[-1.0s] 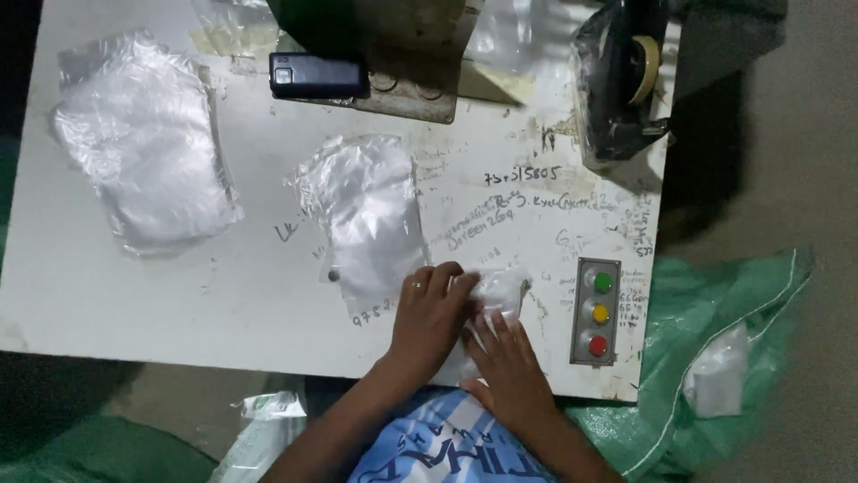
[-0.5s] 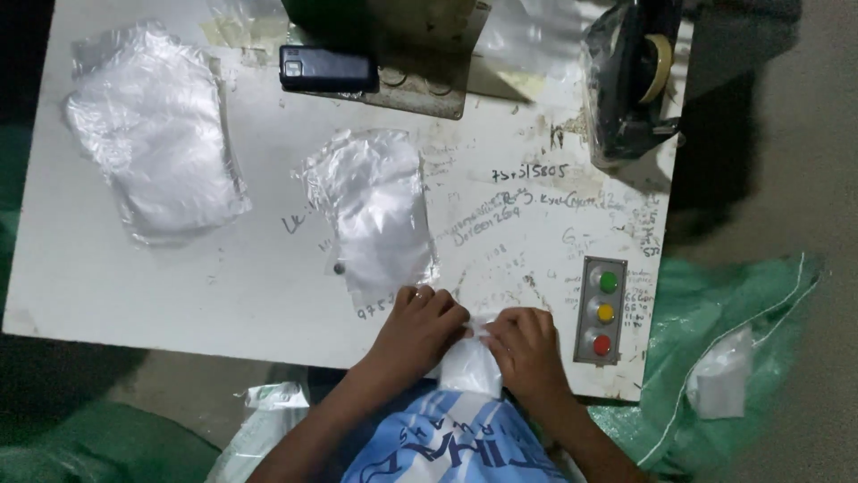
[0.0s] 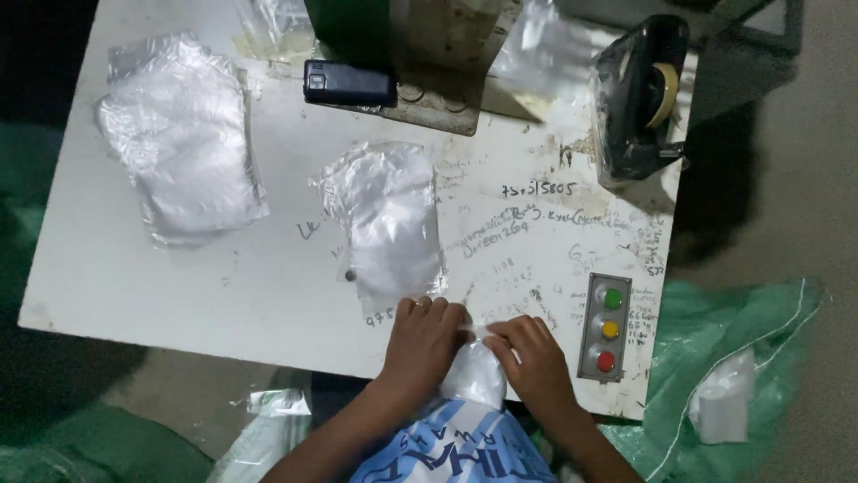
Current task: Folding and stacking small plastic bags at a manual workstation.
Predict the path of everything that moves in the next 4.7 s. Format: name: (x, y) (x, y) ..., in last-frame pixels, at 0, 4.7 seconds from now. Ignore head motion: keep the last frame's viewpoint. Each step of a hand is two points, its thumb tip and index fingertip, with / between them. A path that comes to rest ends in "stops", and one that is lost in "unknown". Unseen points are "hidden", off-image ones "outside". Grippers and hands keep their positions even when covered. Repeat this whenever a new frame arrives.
bundle of clear plastic bags: (390, 225) (443, 331)
left hand: (468, 331)/(460, 322) (414, 301)/(406, 315)
right hand: (488, 342)/(490, 331) (444, 345)/(446, 313)

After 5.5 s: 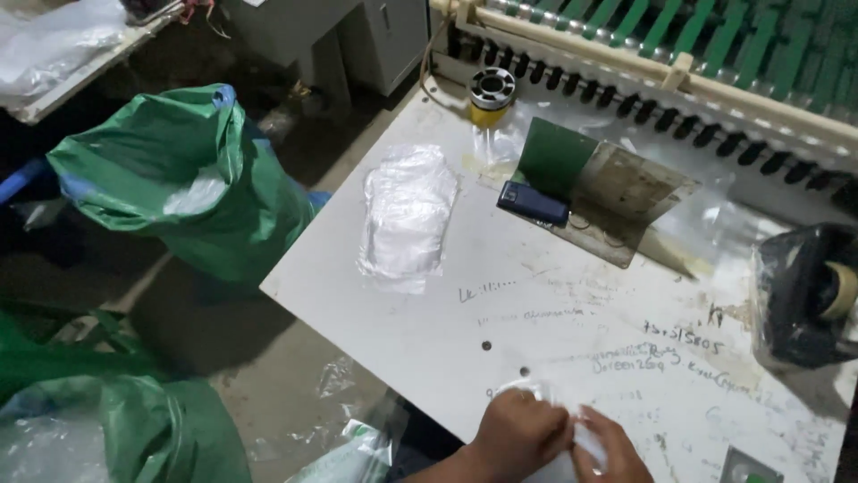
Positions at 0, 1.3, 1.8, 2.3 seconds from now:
bundle of clear plastic bags: (563, 440) (580, 414) (573, 415) (567, 417)
left hand: (574, 415)/(549, 431) (570, 406)/(565, 382) (554, 405)/(551, 410) (567, 424)/(574, 407)

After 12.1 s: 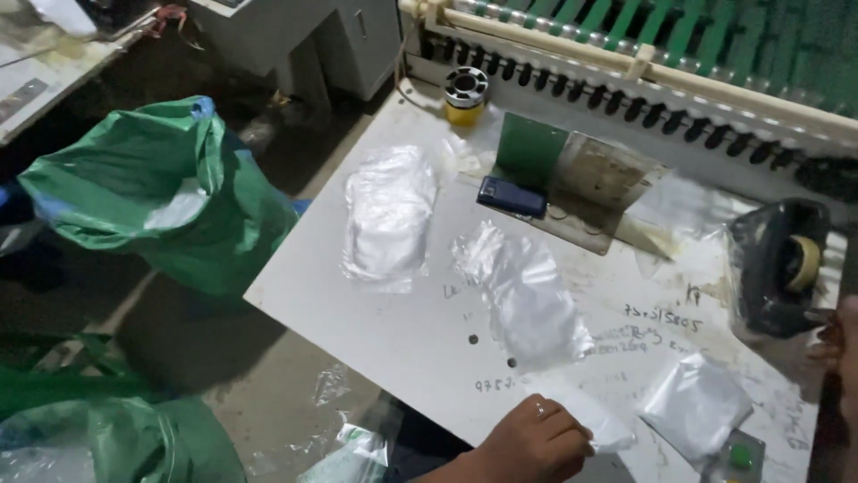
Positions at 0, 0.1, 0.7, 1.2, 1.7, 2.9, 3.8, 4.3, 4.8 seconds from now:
small folded plastic bag packet: (585, 417) (581, 414) (585, 400) (591, 397) (727, 435) (617, 353) stops
bundle of clear plastic bags: (526, 295) (526, 295) (526, 295) (526, 295) (533, 283) (535, 452) (588, 423) (588, 430) (535, 427)
single clear plastic bag: hidden hidden hidden hidden hidden hidden (382, 228) (433, 282) (495, 332)
left hand: (587, 435)/(576, 451) (589, 435)/(575, 447) (592, 428)/(579, 436) (611, 438)/(611, 437) (531, 299)/(523, 301) (514, 444)/(467, 448) (418, 262)/(408, 256) (446, 307)/(440, 295) (504, 381)/(497, 381)
right hand: (848, 295)/(833, 316) (845, 290)/(816, 307) (804, 341)/(803, 356) (637, 445)/(647, 481) (721, 460)/(743, 452) (589, 473)/(596, 431) (568, 417)/(563, 427) (569, 420)/(569, 428) (523, 416)/(532, 405)

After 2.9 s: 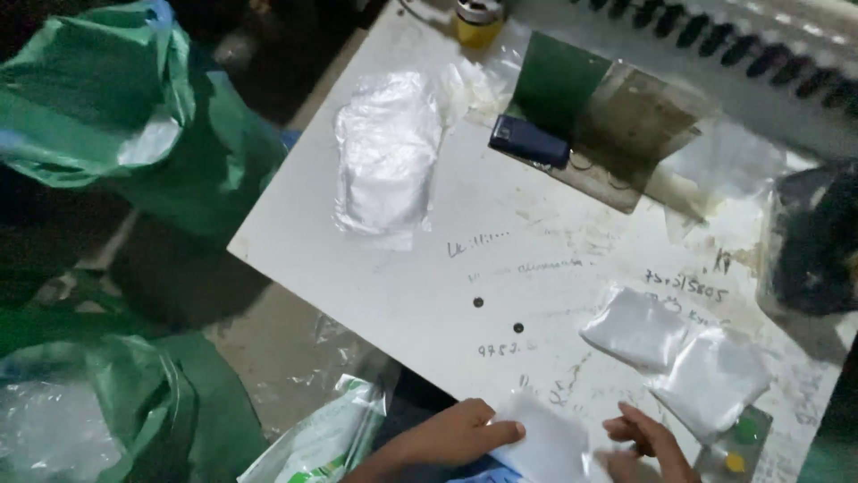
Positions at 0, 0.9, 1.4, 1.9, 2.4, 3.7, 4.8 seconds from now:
bundle of clear plastic bags: (547, 437) (602, 405) (603, 415) (545, 404) (538, 393) (546, 384) (550, 438)
single clear plastic bag: hidden (386, 184) (443, 248) (509, 307) (497, 337) hidden hidden
left hand: (526, 429)/(475, 432) (425, 224)/(415, 217) (456, 276)/(450, 263) (516, 359)/(508, 359) (550, 358)/(542, 368) (541, 353)/(544, 335) (551, 406)/(545, 402)
right hand: (596, 450)/(605, 405) (584, 401)/(575, 407) (586, 408)/(583, 411) (534, 396)/(544, 383) (537, 402)/(539, 368) (540, 402)/(563, 356) (570, 410)/(573, 406)

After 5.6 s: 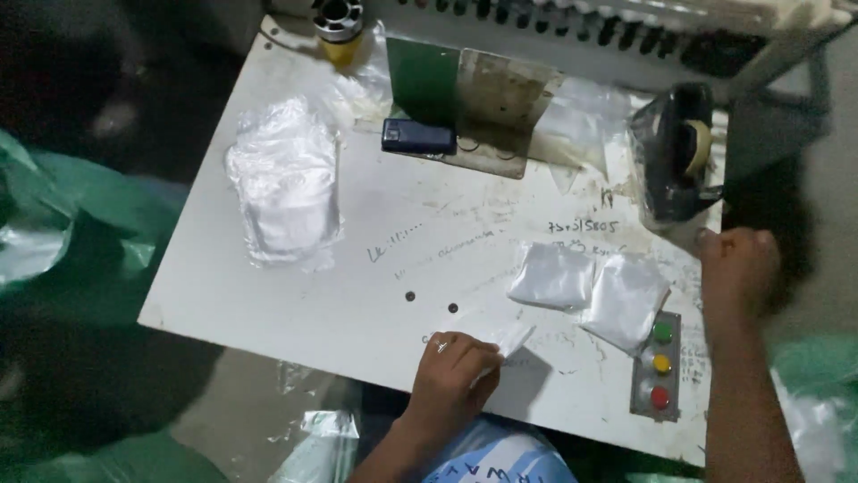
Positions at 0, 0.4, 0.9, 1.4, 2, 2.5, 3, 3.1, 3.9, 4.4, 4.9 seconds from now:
bundle of clear plastic bags: (625, 301) (625, 301) (625, 301) (625, 301) (551, 327) (518, 397) (530, 398) (522, 377) (523, 328) (579, 396) hidden
small folded plastic bag packet: (552, 275) (552, 275) (552, 275) (743, 330) hidden hidden hidden hidden hidden hidden hidden
bundle of clear plastic bags: (499, 352) (500, 328) (563, 285) (787, 353) hidden hidden hidden hidden hidden hidden hidden
left hand: (499, 365)/(494, 365) (521, 352)/(517, 353) (488, 308)/(496, 306) (555, 307)/(553, 310) (555, 309)/(555, 297) (519, 358)/(513, 352) (526, 364)/(515, 365) (515, 352)/(507, 353) (540, 360)/(541, 360) (575, 353)/(556, 334) (558, 440)/(529, 444)
right hand: (701, 232)/(706, 243) (537, 342)/(548, 366) (554, 290)/(564, 271) (758, 354)/(802, 363) (549, 390)/(561, 345) (532, 376)/(539, 365) (604, 310)/(598, 302) (687, 234)/(694, 231) (593, 332)/(594, 357) (598, 370)/(592, 368) (714, 382)/(723, 378)

